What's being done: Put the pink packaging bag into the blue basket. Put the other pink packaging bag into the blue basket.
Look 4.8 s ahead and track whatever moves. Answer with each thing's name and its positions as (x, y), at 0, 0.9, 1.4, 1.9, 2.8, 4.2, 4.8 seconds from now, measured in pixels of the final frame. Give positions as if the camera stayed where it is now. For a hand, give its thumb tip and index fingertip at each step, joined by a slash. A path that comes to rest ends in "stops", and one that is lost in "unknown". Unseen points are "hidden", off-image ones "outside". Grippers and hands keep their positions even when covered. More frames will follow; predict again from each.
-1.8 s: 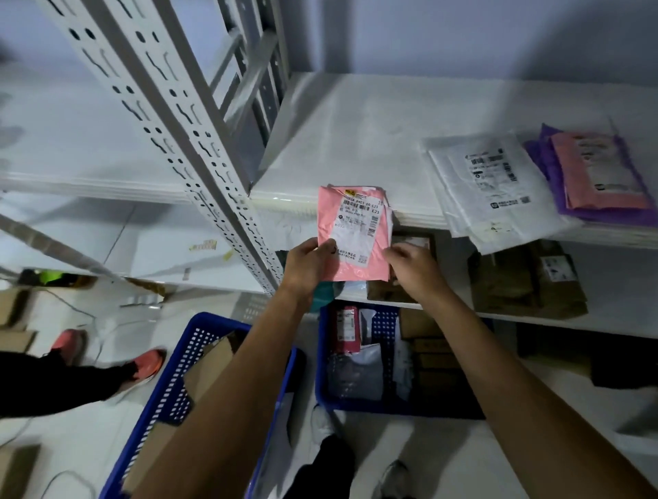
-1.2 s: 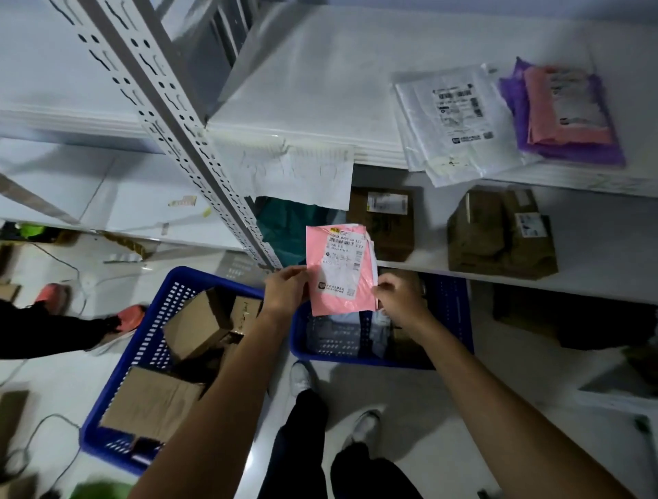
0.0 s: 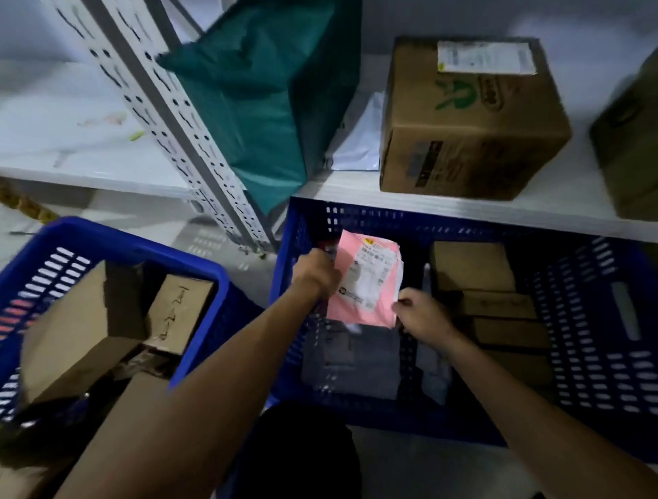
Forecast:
pink packaging bag: (365, 279) (339, 269) (333, 266) (336, 269) (336, 283) stops
left hand: (328, 272)/(324, 274) (342, 291)/(327, 259) (347, 301)/(343, 275) (346, 292)/(327, 269) (415, 196)/(391, 243) unknown
right hand: (396, 309)/(396, 315) (360, 289)/(362, 296) (356, 296)/(336, 268) (364, 290)/(358, 261) (458, 233)/(447, 245) unknown

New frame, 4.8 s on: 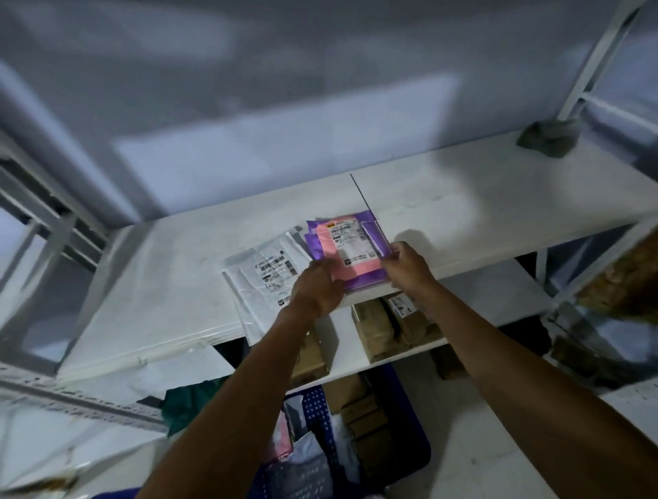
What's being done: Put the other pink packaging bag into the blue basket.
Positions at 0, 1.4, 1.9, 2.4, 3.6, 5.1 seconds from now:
pink packaging bag: (349, 248) (178, 310) (164, 304) (167, 304) (155, 306) (172, 309)
left hand: (342, 278)/(337, 263) (170, 300)/(165, 297) (189, 326)/(172, 294) (197, 323)/(169, 291) (173, 336)/(180, 319) (167, 316)/(158, 291)
right hand: (379, 259)/(383, 253) (189, 317)/(191, 316) (158, 313)/(162, 293) (152, 316)/(167, 287) (174, 305)/(190, 290) (186, 323)/(203, 311)

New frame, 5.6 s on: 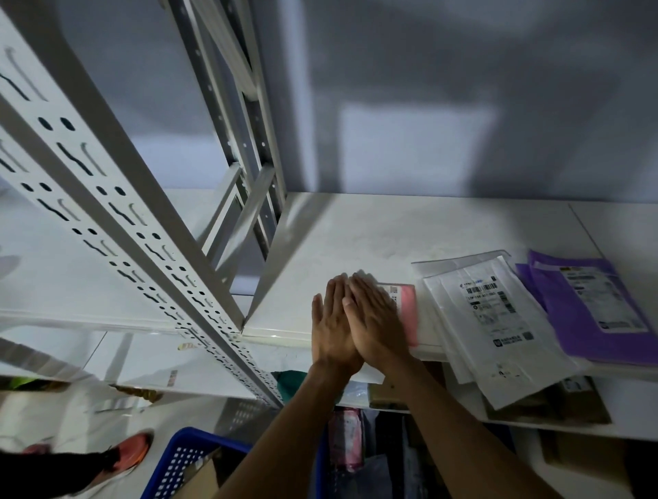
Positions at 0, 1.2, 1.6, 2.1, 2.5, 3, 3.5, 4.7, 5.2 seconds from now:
pink packaging bag: (389, 309) (375, 306) (371, 305) (365, 303) (364, 304) (379, 338) (393, 394) outside (357, 462)
left hand: (365, 329)/(350, 281) (358, 291)/(349, 265) (371, 305)/(365, 278) (375, 313)/(365, 276) (367, 310)/(347, 285) (348, 349)/(354, 356) (373, 401)/(372, 388) (375, 498)/(369, 497) (349, 463)/(346, 469)
right hand: (348, 300)/(353, 275) (365, 333)/(398, 308) (383, 308)/(382, 287) (365, 298)/(374, 269) (367, 303)/(376, 274) (383, 327)/(387, 294) (402, 387)/(399, 349) outside (377, 476)/(375, 479)

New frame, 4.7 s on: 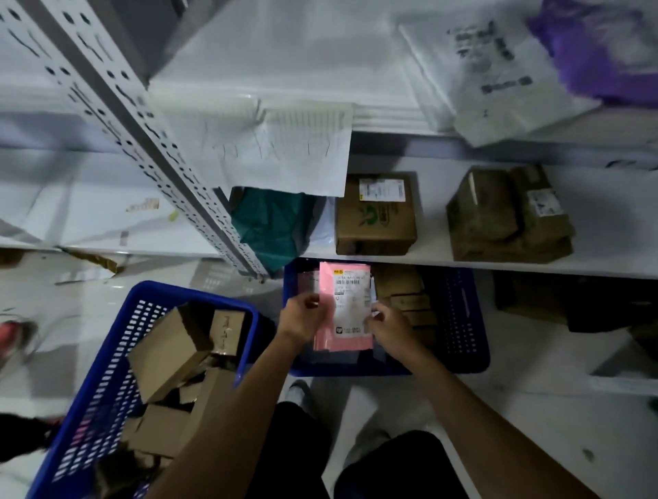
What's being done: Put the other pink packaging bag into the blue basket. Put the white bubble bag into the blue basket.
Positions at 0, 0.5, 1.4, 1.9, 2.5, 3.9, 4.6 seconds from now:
pink packaging bag: (343, 306) (322, 297) (322, 287) (313, 284) (313, 287) (317, 292) (317, 292)
left hand: (334, 301)/(328, 304) (314, 298)/(312, 305) (330, 298)/(309, 281) (327, 304)/(315, 285) (327, 327)/(324, 304) (331, 275)/(335, 280) (376, 208)/(392, 220)
right hand: (362, 320)/(358, 314) (341, 308)/(340, 310) (331, 298)/(329, 298) (317, 287)/(316, 277) (311, 292)/(312, 278) (349, 284)/(344, 289) (409, 234)/(397, 246)

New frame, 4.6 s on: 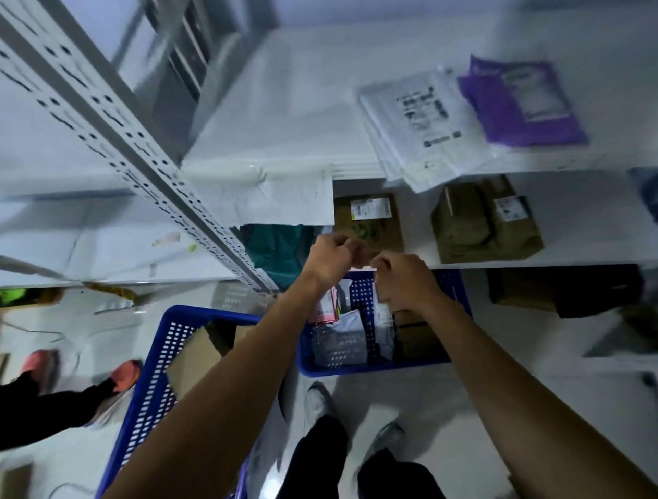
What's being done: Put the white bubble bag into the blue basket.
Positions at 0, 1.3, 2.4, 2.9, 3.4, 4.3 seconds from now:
white bubble bag: (427, 125) (431, 128) (290, 115) (291, 121) (296, 123) (297, 125)
left hand: (353, 245)/(364, 253) (422, 179)/(415, 183) (253, 156)/(243, 159) (286, 157)/(279, 117) (296, 156)/(281, 114) (285, 113)/(278, 109)
right hand: (379, 261)/(372, 269) (475, 167)/(463, 175) (311, 146)/(311, 146) (247, 103)/(259, 107) (265, 122)/(277, 105) (296, 123)/(312, 105)

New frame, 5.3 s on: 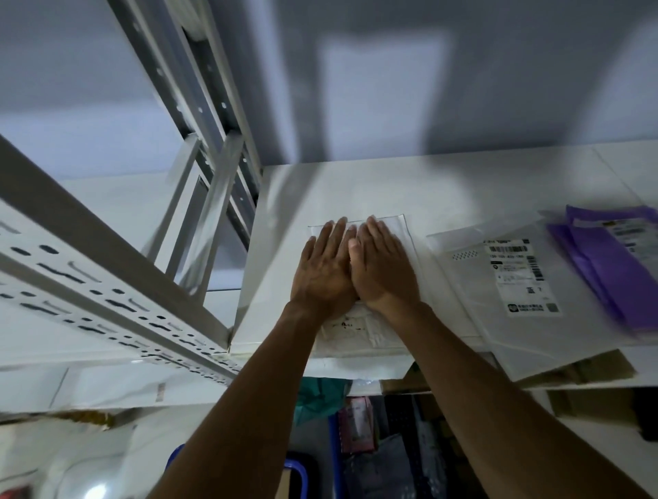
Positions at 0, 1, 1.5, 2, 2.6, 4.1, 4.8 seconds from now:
white bubble bag: (362, 276) (368, 282) (366, 280) (368, 282) (366, 284) (441, 464) (395, 487)
left hand: (360, 266)/(350, 226) (360, 255)/(349, 223) (360, 256)/(349, 225) (363, 305)/(347, 265) (367, 332)/(349, 290) outside (340, 498)/(337, 482)
right hand: (355, 241)/(363, 220) (354, 329)/(373, 290) (377, 341)/(389, 302) (379, 343)/(392, 303) (389, 320)/(393, 292) outside outside

